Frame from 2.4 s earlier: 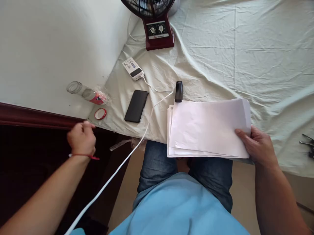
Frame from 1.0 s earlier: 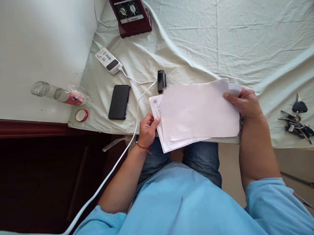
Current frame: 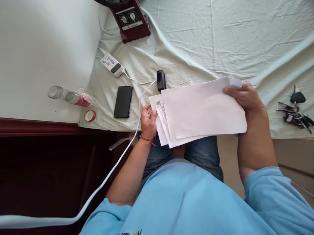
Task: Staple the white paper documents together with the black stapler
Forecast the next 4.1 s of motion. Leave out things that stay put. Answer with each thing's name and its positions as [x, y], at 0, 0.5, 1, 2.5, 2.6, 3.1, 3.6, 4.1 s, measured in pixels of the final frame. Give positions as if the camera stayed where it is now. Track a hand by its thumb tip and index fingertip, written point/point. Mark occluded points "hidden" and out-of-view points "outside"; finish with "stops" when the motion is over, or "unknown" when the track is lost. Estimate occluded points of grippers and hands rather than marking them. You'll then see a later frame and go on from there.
left hand: [157, 109]/[153, 106] [159, 108]/[151, 110] [164, 110]/[157, 112] [160, 109]/[151, 110] [159, 109]/[150, 110] [158, 108]/[150, 108] [158, 110]/[154, 105] [155, 107]/[157, 108]
right hand: [223, 91]/[225, 91] [223, 88]/[225, 88] [222, 88]/[223, 88] [222, 86]/[224, 84] [222, 86]/[225, 84] [222, 87]/[223, 85] stops

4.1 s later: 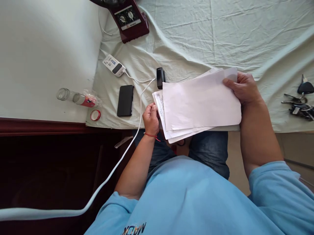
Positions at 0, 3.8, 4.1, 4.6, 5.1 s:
stack of white paper documents: [199, 104] [195, 108] [195, 107] [195, 109] [194, 107]
left hand: [155, 104]/[158, 105] [165, 108]/[155, 100] [162, 105]/[158, 109] [164, 106]/[158, 108] [159, 105]/[158, 107]
right hand: [220, 79]/[223, 80] [227, 63]/[225, 62] [219, 73]/[217, 74] [217, 84]/[216, 79] [220, 93]/[227, 93]

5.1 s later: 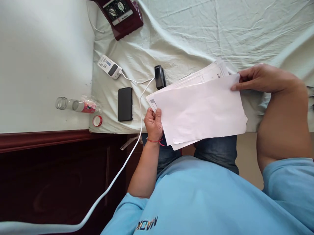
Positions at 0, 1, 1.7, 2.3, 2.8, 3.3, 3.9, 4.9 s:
stack of white paper documents: [198, 107] [203, 104] [195, 91] [207, 56] [212, 95] [199, 89] [205, 80] [198, 66]
left hand: [160, 109]/[160, 110] [165, 110]/[164, 106] [156, 109]/[152, 102] [154, 96]/[148, 95] [159, 98]/[155, 97] [156, 91]/[159, 96] [163, 94]/[159, 92] [162, 94]/[160, 90]
right hand: [227, 90]/[235, 89] [218, 77]/[216, 62] [220, 88]/[218, 81] [251, 59]/[247, 50] unknown

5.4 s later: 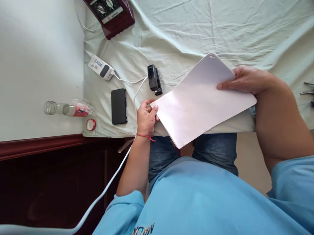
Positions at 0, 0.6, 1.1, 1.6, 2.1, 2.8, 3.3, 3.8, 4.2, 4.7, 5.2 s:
stack of white paper documents: [202, 101] [205, 95] [202, 91] [203, 91] [205, 92] [207, 98] [202, 100] [198, 96] [197, 92] [197, 94] [200, 92]
left hand: [161, 103]/[155, 100] [156, 99]/[157, 99] [156, 95]/[155, 95] [157, 96]/[156, 98] [151, 100]/[150, 83] [153, 102]/[147, 91] [165, 115]/[159, 122] [167, 117]/[161, 121] [166, 115]/[159, 120] [164, 112]/[156, 119] [161, 113]/[155, 114]
right hand: [215, 89]/[220, 90] [221, 72]/[219, 73] [224, 70]/[222, 68] [225, 72]/[221, 72] [227, 73]/[224, 75] [224, 78]/[220, 77] [220, 80]/[216, 81] [220, 78]/[216, 75] [220, 75]/[218, 71] [221, 74]/[216, 72] [222, 72]/[219, 71]

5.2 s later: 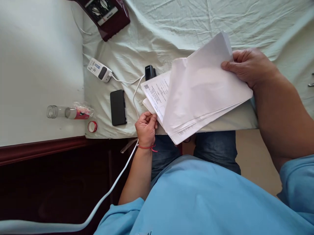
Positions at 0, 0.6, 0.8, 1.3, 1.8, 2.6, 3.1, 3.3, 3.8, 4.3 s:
stack of white paper documents: [199, 89] [197, 93] [196, 91] [199, 90] [192, 89] [191, 92] [192, 91] [193, 91] [195, 94] [197, 100]
left hand: [159, 112]/[154, 114] [154, 111]/[147, 114] [155, 111]/[152, 112] [161, 114]/[159, 114] [158, 114]/[149, 113] [158, 112]/[143, 102] [149, 110]/[150, 122] [155, 110]/[154, 116] [149, 110]/[149, 121] [147, 110]/[152, 118]
right hand: [222, 67]/[218, 66] [219, 71]/[216, 70] [217, 71]/[216, 71] [221, 67]/[215, 66] [212, 70]/[225, 67] [216, 71]/[222, 71] [219, 69]/[224, 70] [219, 70]/[226, 70] [221, 66]/[229, 68] [218, 73]/[224, 73]

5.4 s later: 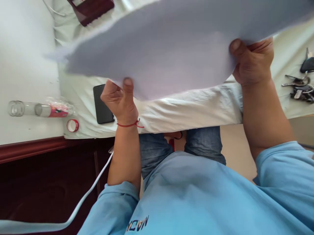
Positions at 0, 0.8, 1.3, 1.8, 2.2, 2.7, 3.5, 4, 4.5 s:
stack of white paper documents: [182, 49] [184, 67] [197, 66] [183, 54] [176, 73] [184, 52] [175, 56] [191, 91] [195, 91]
right hand: [233, 44]/[227, 36] [207, 75]/[209, 65] [212, 78]/[216, 68] [203, 80]/[202, 65] [211, 64]/[207, 66] [229, 54]/[222, 56] [219, 54]/[213, 60] [208, 79]/[210, 82] [208, 79]/[211, 82]

